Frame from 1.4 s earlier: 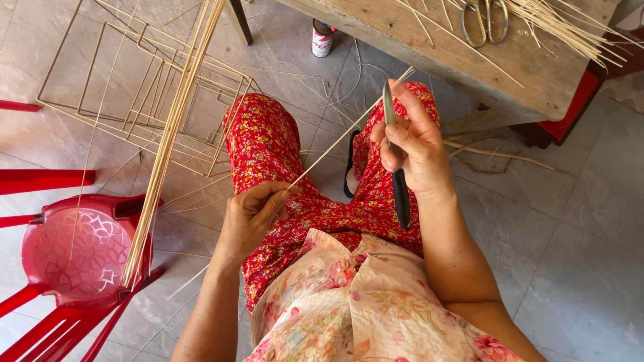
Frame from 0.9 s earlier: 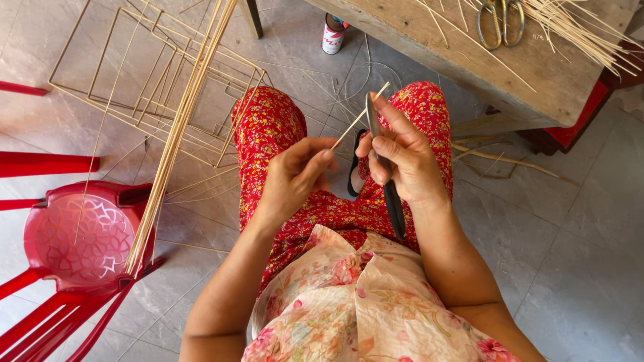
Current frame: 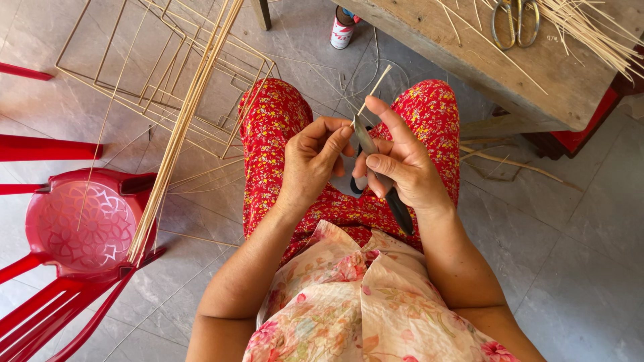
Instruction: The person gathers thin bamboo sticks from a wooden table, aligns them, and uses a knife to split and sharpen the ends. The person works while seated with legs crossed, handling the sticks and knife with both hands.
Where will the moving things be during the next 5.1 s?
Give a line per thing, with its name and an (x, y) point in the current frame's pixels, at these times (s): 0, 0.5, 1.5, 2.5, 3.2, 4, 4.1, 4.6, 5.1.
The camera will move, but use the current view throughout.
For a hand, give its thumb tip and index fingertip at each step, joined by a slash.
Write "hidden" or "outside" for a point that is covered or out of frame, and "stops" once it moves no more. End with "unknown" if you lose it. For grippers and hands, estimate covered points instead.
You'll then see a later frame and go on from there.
black-handled knife: (381, 175) (380, 171) (377, 175) (375, 175) (377, 175) (373, 185) (374, 187) (379, 176) (419, 152)
thin bamboo strip: (354, 121) (353, 119) (354, 112) (353, 113) (344, 114) (341, 105) (338, 106) (345, 125) (337, 125)
left hand: (345, 129)/(352, 127) (346, 130)/(352, 124) (349, 125)/(355, 120) (343, 125)/(343, 124) (336, 120)/(339, 119) (343, 119)/(346, 114) (347, 120)/(349, 112) (343, 134)/(344, 140) (340, 134)/(340, 136)
right hand: (372, 158)/(374, 100) (373, 148)/(371, 99) (369, 157)/(362, 108) (368, 155)/(357, 111) (370, 155)/(360, 111) (351, 163)/(344, 122) (352, 159)/(343, 125) (361, 151)/(353, 117) (421, 111)/(425, 66)

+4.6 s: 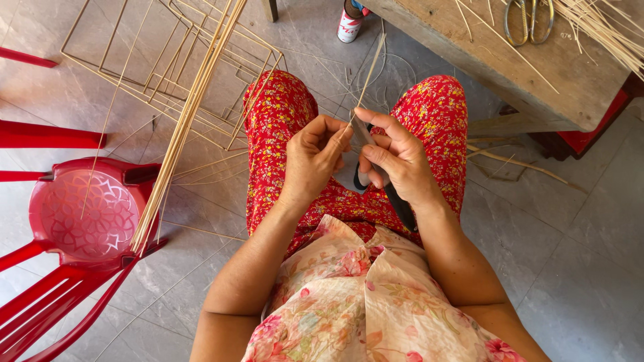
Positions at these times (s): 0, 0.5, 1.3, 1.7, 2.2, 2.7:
black-handled knife: (383, 173) (425, 149) (425, 135) (400, 158) (388, 162) (394, 156)
thin bamboo strip: (350, 121) (343, 120) (344, 145) (345, 141) (347, 135) (353, 133)
left hand: (348, 129)/(349, 135) (345, 130)/(345, 132) (346, 146)/(344, 148) (346, 145)/(347, 141) (336, 146)/(335, 148) (340, 145)/(339, 147)
right hand: (365, 147)/(359, 113) (428, 108)/(433, 63) (422, 101)/(419, 67) (388, 129)/(377, 99) (372, 136)/(362, 111) (378, 132)/(367, 110)

